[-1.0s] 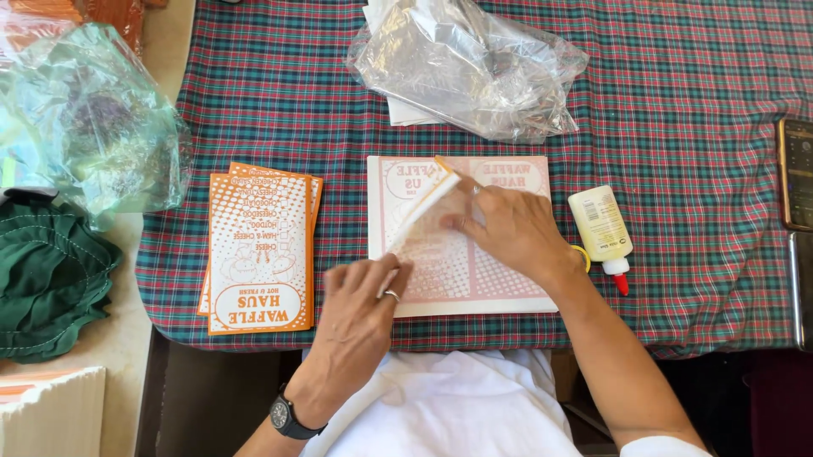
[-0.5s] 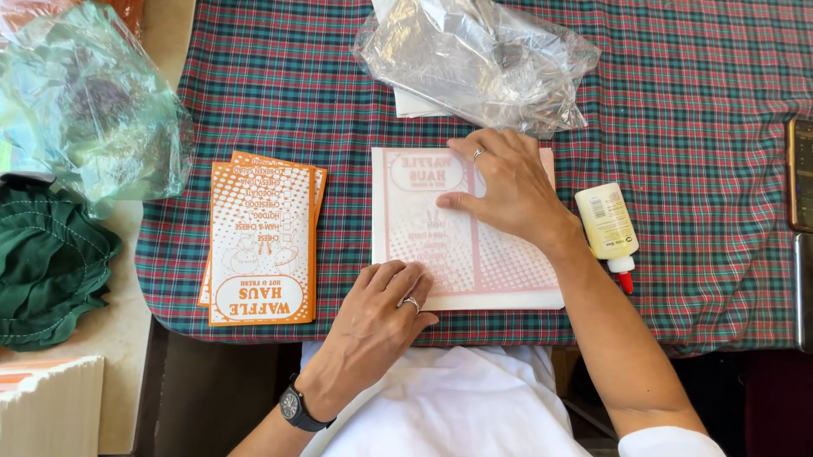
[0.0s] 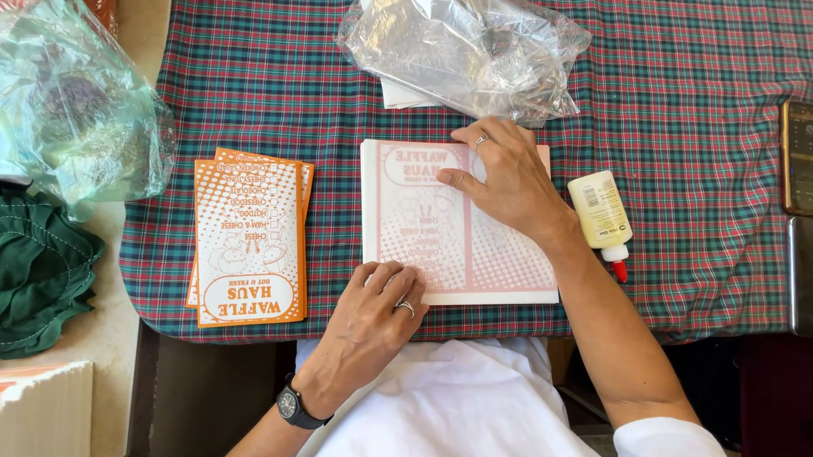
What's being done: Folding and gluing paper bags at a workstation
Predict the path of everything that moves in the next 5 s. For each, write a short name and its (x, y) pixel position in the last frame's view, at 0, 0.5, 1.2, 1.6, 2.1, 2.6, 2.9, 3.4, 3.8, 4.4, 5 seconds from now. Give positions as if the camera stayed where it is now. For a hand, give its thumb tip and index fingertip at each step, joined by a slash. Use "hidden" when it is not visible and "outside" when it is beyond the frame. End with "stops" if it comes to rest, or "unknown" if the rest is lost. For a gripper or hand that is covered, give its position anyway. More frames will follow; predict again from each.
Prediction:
left hand: (428, 294)/(419, 284) (392, 308)/(374, 256) (398, 304)/(374, 273) (396, 303)/(378, 280) (394, 303)/(379, 287) (389, 305)/(386, 288) (389, 302)/(385, 286) (397, 305)/(379, 284) (384, 295)/(376, 282) (378, 287)/(373, 291) (385, 278)/(371, 291)
right hand: (442, 178)/(457, 139) (533, 321)/(547, 273) (542, 309)/(552, 274) (537, 306)/(544, 282) (536, 304)/(543, 282) (463, 304)/(469, 283) (457, 299)/(463, 282) (461, 281)/(465, 280) (453, 287)/(457, 286) (456, 292)/(456, 283) (458, 280)/(457, 280)

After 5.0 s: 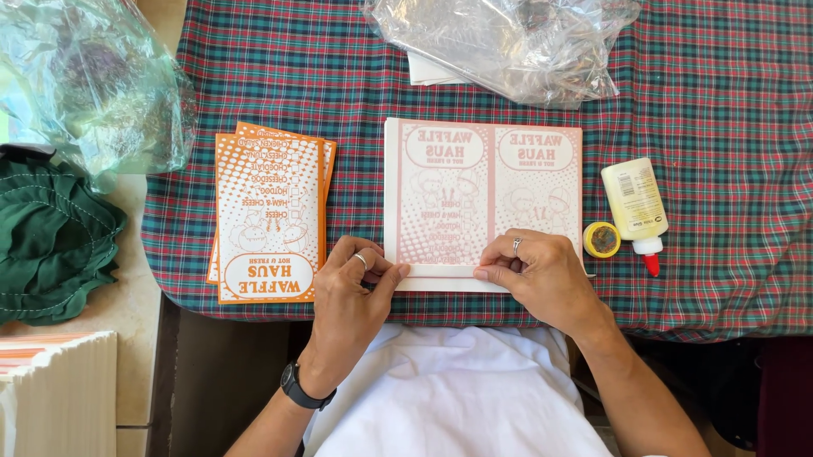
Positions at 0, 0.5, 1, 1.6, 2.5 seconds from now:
left hand: (404, 263)/(389, 276) (395, 260)/(377, 268) (420, 297)/(427, 274) (475, 340)/(479, 273) (469, 338)/(491, 268)
right hand: (480, 269)/(479, 268) (482, 269)/(479, 269) (498, 271)/(509, 269) (503, 271)/(519, 264) (547, 271)/(559, 269)

